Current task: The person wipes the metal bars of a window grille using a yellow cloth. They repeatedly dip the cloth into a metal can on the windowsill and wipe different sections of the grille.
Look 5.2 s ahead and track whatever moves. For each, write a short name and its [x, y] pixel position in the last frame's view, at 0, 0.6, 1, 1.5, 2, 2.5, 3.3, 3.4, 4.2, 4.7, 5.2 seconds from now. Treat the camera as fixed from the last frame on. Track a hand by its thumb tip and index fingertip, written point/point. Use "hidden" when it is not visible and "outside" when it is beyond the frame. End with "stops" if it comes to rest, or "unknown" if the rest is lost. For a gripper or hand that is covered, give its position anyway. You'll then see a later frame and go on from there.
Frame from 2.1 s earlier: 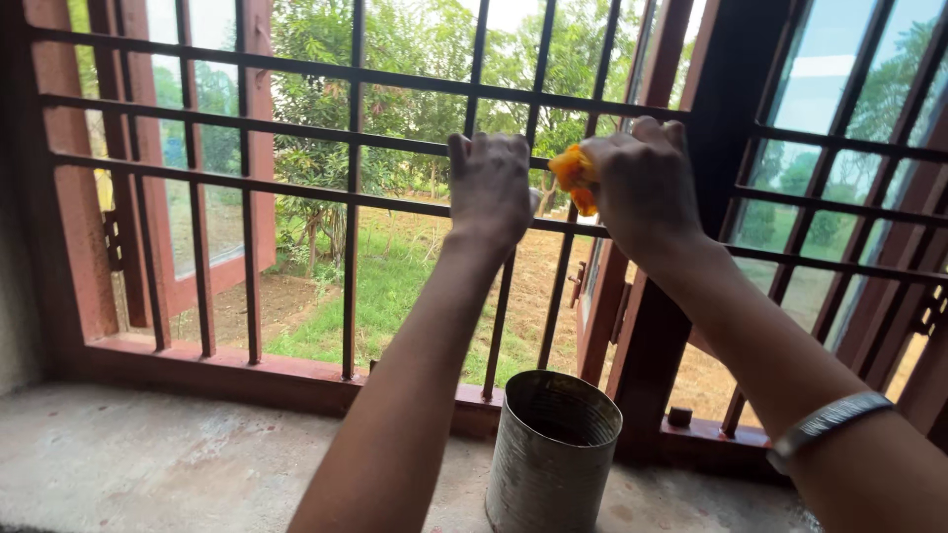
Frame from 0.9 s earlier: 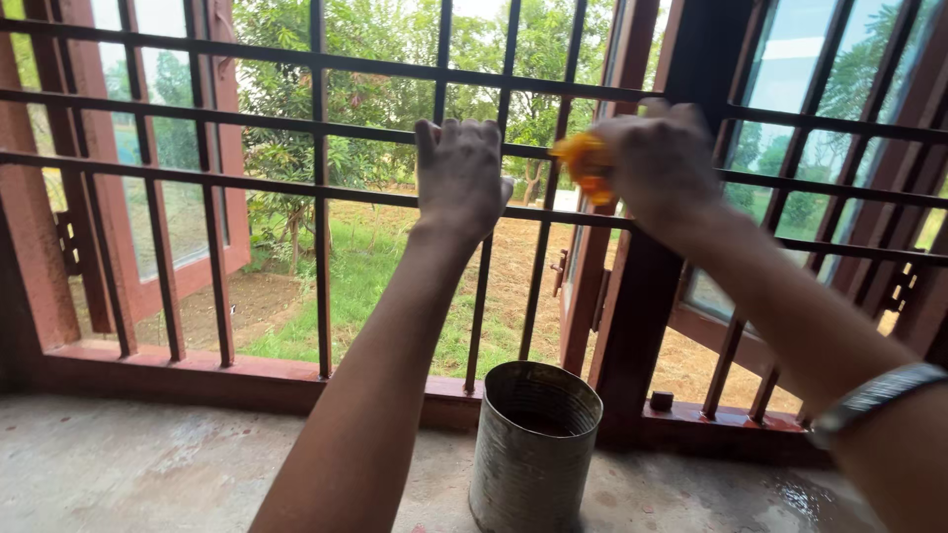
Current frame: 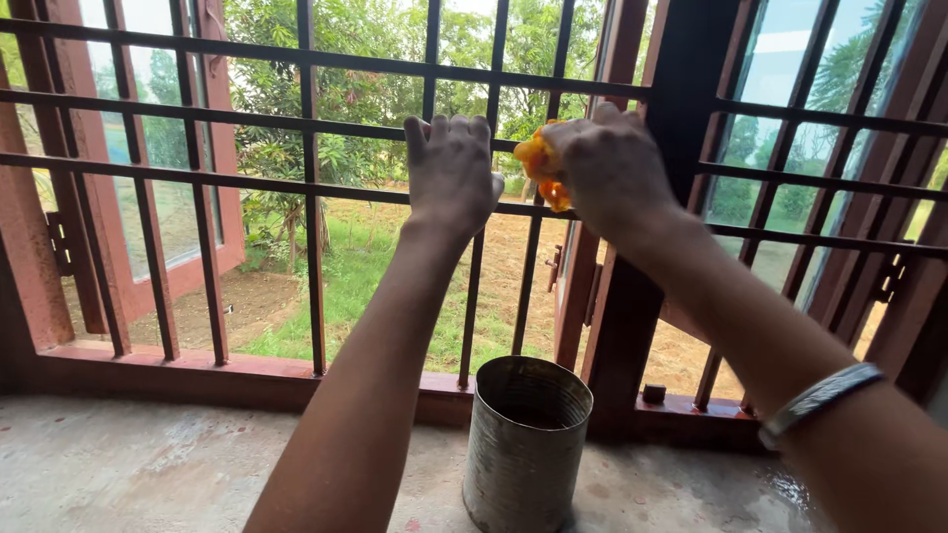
yellow cloth: [542, 164] [558, 170] [537, 376] [508, 398] hidden hidden [515, 407] [516, 398] [508, 379] [513, 379] [515, 371]
left hand: [493, 181]/[478, 141] [494, 194]/[477, 133] [518, 312]/[502, 304] [514, 329]/[530, 355] [522, 341]/[523, 368] [521, 344]/[522, 368] [518, 345]/[526, 365] [516, 345]/[523, 367] [504, 344]/[517, 361] stops
right hand: [554, 166]/[562, 144] [566, 183]/[560, 153] [525, 370]/[524, 344] [518, 406]/[493, 393] [504, 435]/[509, 439] [511, 450]/[519, 450] [489, 374]/[525, 409] [489, 382]/[530, 412] [510, 399]/[495, 383] [484, 384]/[511, 422] [498, 399]/[503, 392]

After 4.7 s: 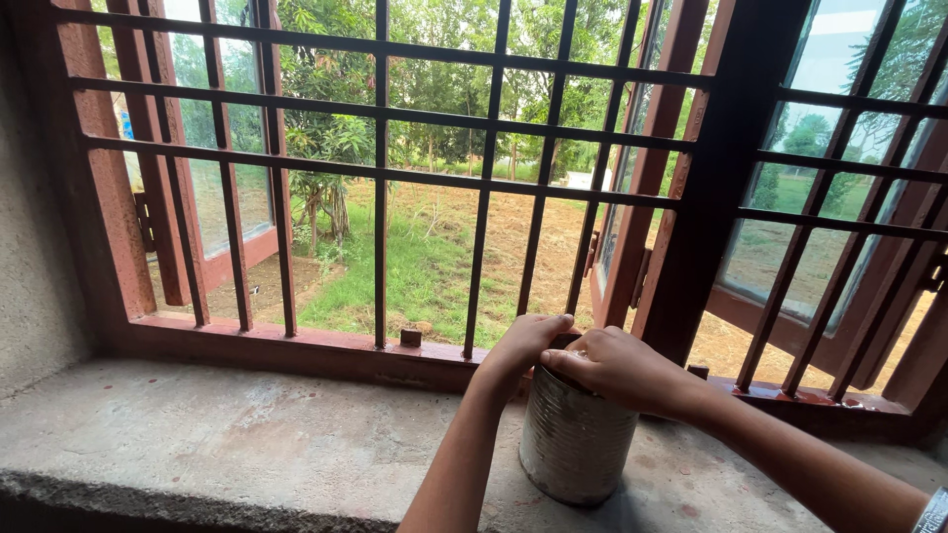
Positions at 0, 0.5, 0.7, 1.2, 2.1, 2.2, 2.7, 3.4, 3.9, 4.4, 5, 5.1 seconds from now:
yellow cloth: [575, 352] [575, 346] [577, 356] [586, 382] [568, 379] [565, 351] [539, 139] [506, 32] [495, 18] [498, 32] [506, 35] [498, 47]
left hand: [566, 319]/[579, 342] [565, 320]/[574, 343] [565, 318]/[574, 341] [565, 328]/[573, 341] [561, 304]/[569, 336] [555, 284]/[563, 313] [528, 127]/[528, 136] [498, 52]/[498, 29] [508, 40]/[490, 24] [500, 32]/[485, 35] [522, 50]/[495, 33] [506, 82]/[488, 42]
right hand: [548, 356]/[572, 393] [561, 371]/[563, 366] [580, 393]/[557, 352] [578, 378]/[595, 403] [554, 342]/[582, 378] [560, 316]/[574, 358] [543, 90]/[550, 92] [607, 49]/[628, 91] [607, 51]/[626, 90] [608, 53]/[624, 80] [608, 56]/[629, 84] [607, 61]/[630, 81]

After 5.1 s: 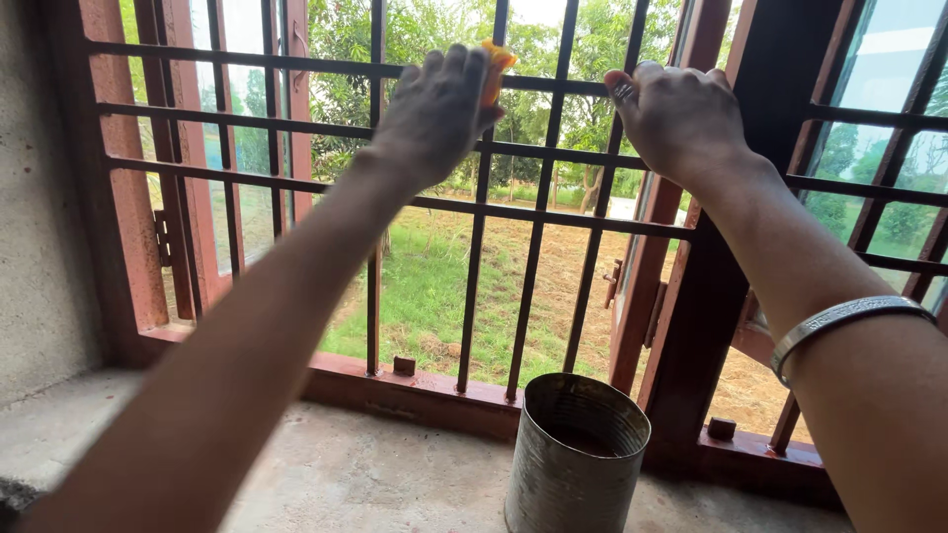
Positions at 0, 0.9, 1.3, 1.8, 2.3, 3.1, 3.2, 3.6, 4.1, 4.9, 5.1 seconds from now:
yellow cloth: [493, 70] [469, 70] [491, 65] [496, 66] [496, 62] [426, 62] [443, 60] [428, 63] [431, 66] [467, 62] [458, 65]
left hand: [502, 105]/[483, 65] [447, 83]/[447, 58] [478, 85]/[466, 59] [486, 81]/[466, 66] [467, 84]/[462, 65] [388, 94]/[391, 56] [414, 94]/[409, 62] [407, 80]/[394, 62] [414, 83]/[402, 63] [443, 79]/[436, 63] [446, 73]/[430, 63]

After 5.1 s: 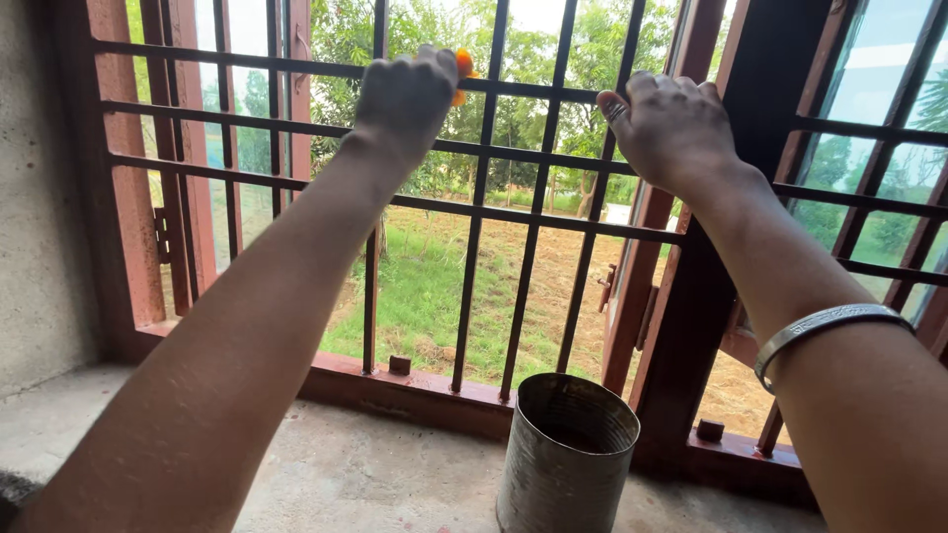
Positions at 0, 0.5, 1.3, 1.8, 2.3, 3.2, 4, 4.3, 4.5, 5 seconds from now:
yellow cloth: [461, 71] [473, 72] [460, 74] [438, 72] [438, 70] [438, 69] [439, 72] [489, 77] [423, 72] [435, 76]
left hand: [448, 78]/[433, 68] [464, 83]/[453, 72] [458, 76]/[439, 69] [429, 82]/[420, 60] [425, 88]/[416, 59] [428, 82]/[417, 59] [428, 69]/[434, 63] [475, 83]/[463, 77] [420, 72]/[422, 67] [432, 75]/[431, 78]

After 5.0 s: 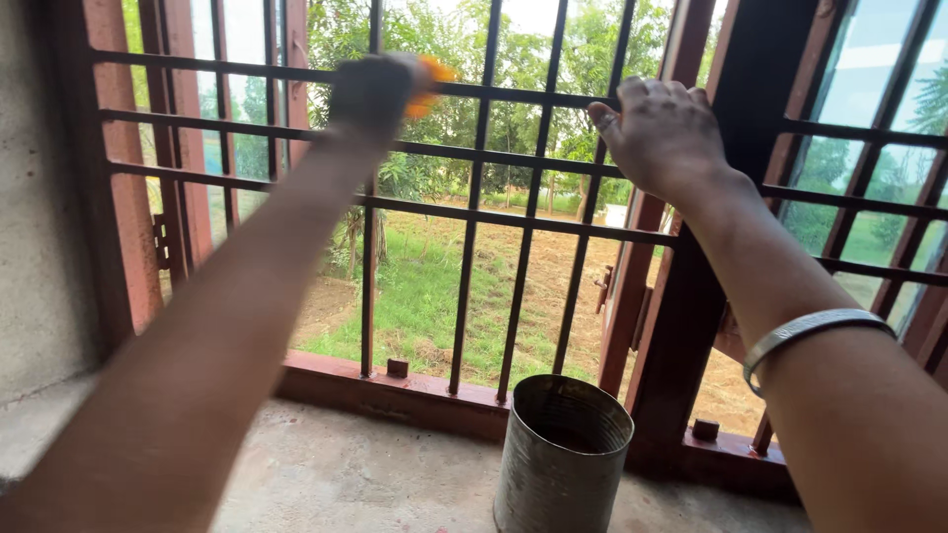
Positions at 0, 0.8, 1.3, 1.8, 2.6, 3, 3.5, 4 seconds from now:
yellow cloth: [428, 83] [489, 83] [480, 81] [463, 76] [466, 143] [427, 137] [471, 144] [475, 147]
left hand: [426, 82]/[425, 85] [481, 86]/[473, 82] [472, 79]/[455, 85] [458, 81]/[450, 74] [459, 147]/[457, 136] [409, 147]/[404, 134] [456, 149]/[459, 140] [464, 153]/[466, 144]

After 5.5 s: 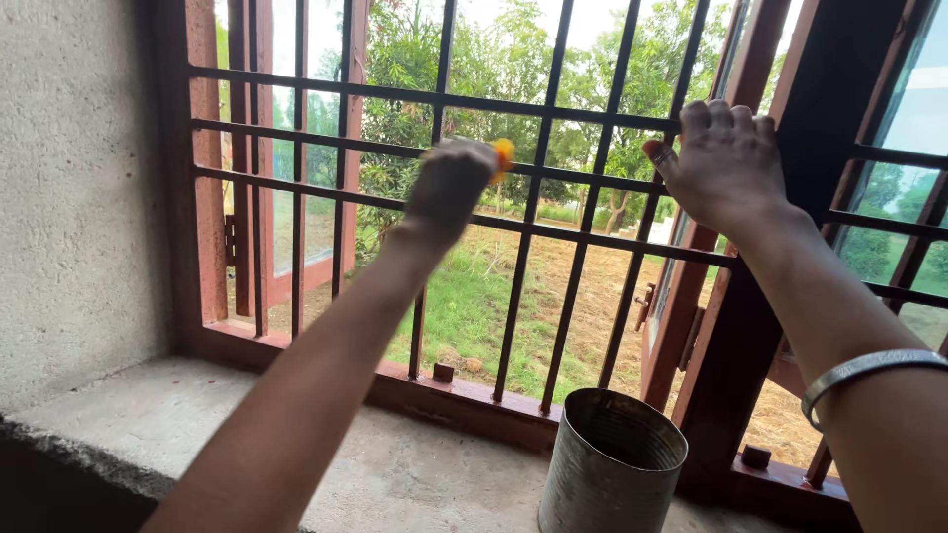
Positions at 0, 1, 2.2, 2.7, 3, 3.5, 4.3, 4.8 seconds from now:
yellow cloth: [499, 157] [493, 160] [409, 142] [377, 133] [462, 146] [461, 148] [440, 122] [439, 103]
left hand: [487, 159]/[474, 158] [486, 156]/[475, 157] [403, 151]/[388, 139] [390, 144]/[381, 144] [455, 153]/[440, 151] [455, 153]/[431, 152] [443, 116]/[435, 116] [465, 123]/[418, 103]
right hand: [650, 147]/[693, 120] [547, 183]/[564, 169] [546, 197]/[563, 167] stops

